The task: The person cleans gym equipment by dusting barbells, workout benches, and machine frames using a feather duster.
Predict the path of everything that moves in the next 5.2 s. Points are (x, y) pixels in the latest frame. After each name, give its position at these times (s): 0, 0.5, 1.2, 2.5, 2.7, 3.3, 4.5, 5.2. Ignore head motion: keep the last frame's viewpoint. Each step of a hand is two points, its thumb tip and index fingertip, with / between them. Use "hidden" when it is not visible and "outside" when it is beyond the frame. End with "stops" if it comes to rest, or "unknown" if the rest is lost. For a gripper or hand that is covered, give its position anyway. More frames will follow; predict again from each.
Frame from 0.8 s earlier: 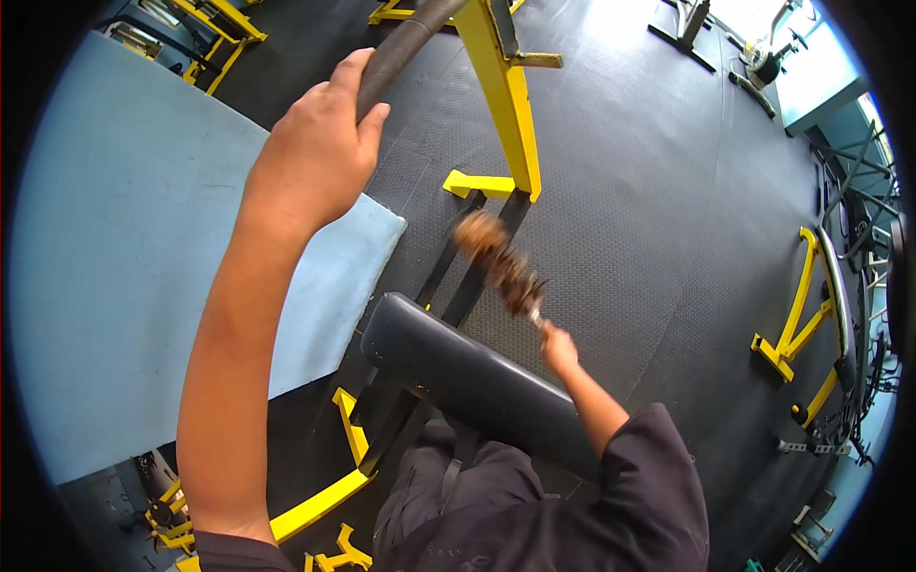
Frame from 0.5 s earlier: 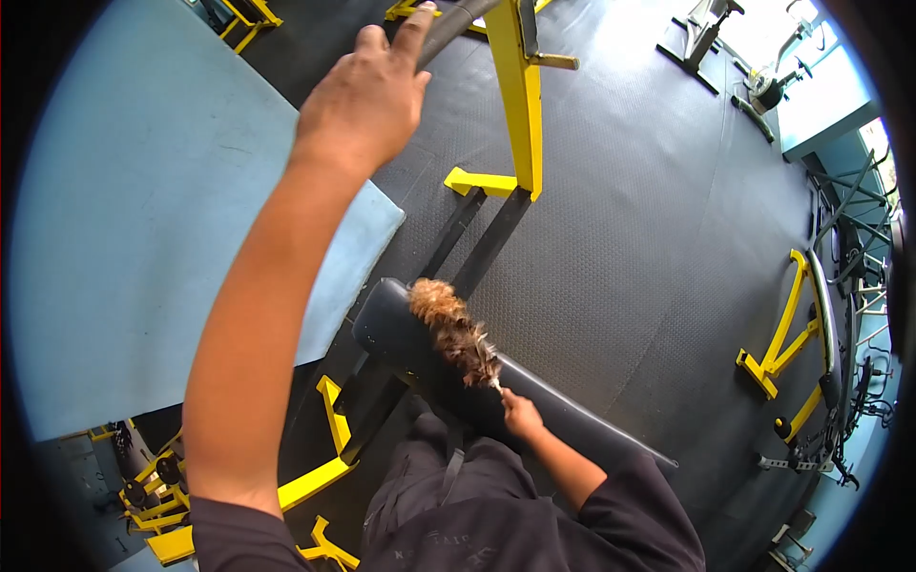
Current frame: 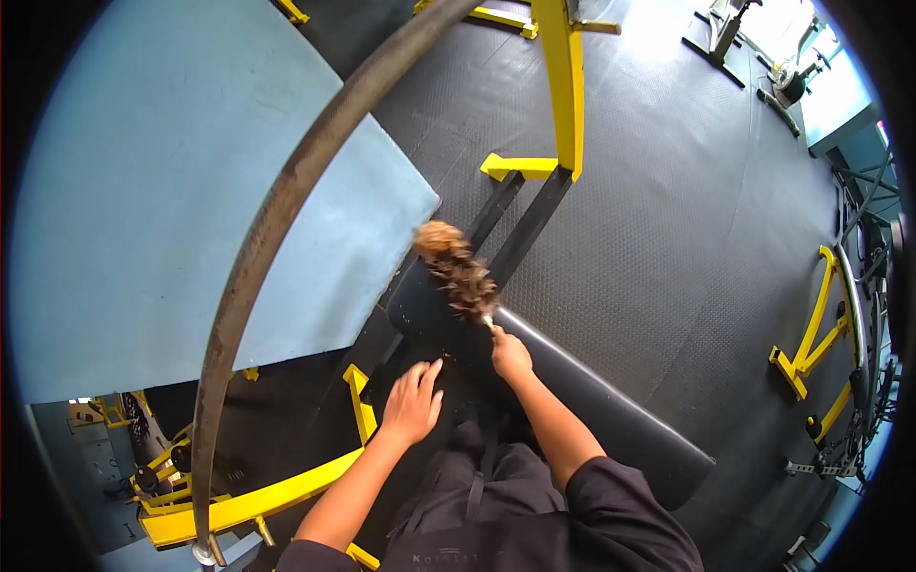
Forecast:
brown feather duster: (459, 275) (463, 384) (543, 430) (675, 465) (599, 444) (440, 459) (387, 484) (282, 530)
left hand: (439, 397)/(439, 364) (420, 451)/(423, 425) (472, 458)/(474, 433) (545, 496)/(541, 477) (495, 511)/(488, 493) (303, 530)/(283, 526) (280, 511)/(274, 510) (278, 563)/(267, 560)
right hand: (496, 343)/(496, 337) (529, 445)/(530, 431) (561, 499)/(566, 489) (623, 508)/(614, 508) (587, 508)/(584, 509) (491, 512)/(499, 506) (440, 482)/(442, 478) (323, 521)/(309, 518)

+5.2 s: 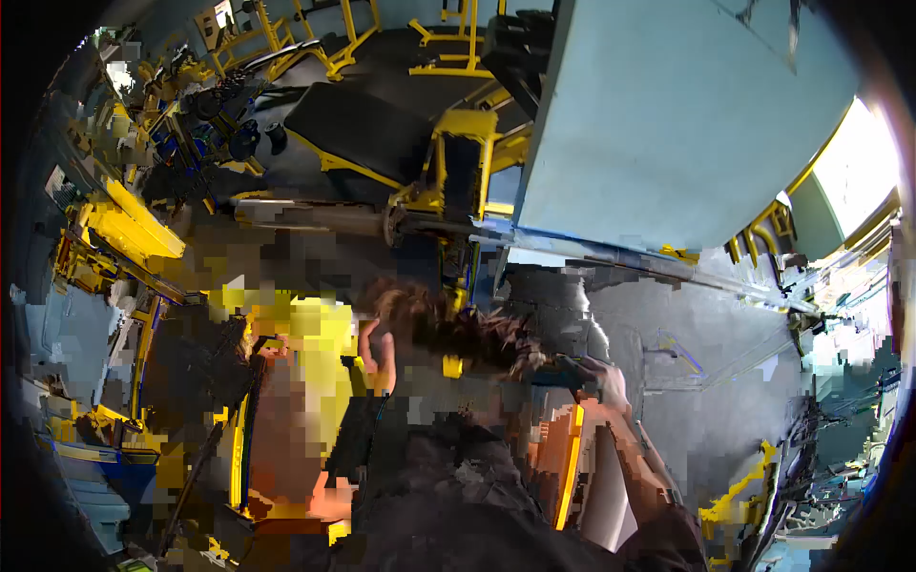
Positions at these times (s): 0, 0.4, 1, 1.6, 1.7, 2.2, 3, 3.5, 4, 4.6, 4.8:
brown feather duster: (458, 329) (446, 286) (481, 193) (485, 291) (482, 239) (476, 376) (427, 350) (452, 276) (416, 315) (425, 288) (434, 300)
left hand: (388, 337)/(378, 318) (349, 314)/(337, 288) (376, 235)/(367, 188) (432, 234)/(429, 201) (431, 234)/(428, 201) (431, 230)/(424, 198) (319, 347)/(312, 316) (286, 341)/(283, 315) (242, 240)/(247, 208) (272, 243)/(254, 230) (256, 247)/(246, 226)
right hand: (574, 376)/(561, 360) (586, 357)/(574, 338) (582, 362)/(585, 338) (484, 411)/(473, 404) (466, 377)/(454, 367) (463, 430)/(460, 436) (423, 420)/(428, 415) (417, 383)/(430, 375) (402, 373)/(407, 372) (389, 329)/(394, 328) (392, 335)/(398, 336)

